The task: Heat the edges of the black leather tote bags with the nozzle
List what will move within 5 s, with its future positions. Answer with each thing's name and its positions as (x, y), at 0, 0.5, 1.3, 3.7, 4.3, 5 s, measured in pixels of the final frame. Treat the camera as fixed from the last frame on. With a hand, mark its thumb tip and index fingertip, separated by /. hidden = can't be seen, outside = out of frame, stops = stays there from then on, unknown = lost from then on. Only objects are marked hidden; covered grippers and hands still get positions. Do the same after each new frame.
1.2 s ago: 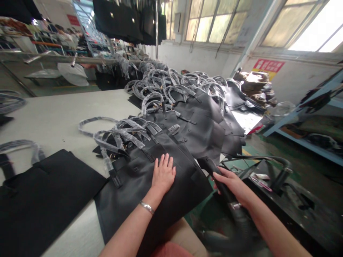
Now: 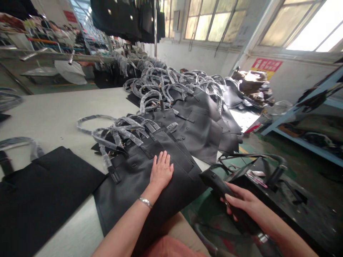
black nozzle with hose: (232, 201) (194, 180) (167, 155) (107, 187) (129, 199) (122, 215)
black leather tote bag with wrapped handle: (149, 190) (149, 190) (149, 190) (149, 190) (149, 190) (142, 207)
left hand: (174, 165)/(171, 156) (186, 191)/(182, 179) (185, 194)/(180, 179) unknown
right hand: (226, 193)/(220, 182) (184, 174)/(182, 167) (160, 152)/(162, 148) (81, 197)/(96, 179) (113, 212)/(132, 187) (108, 227)/(124, 197)

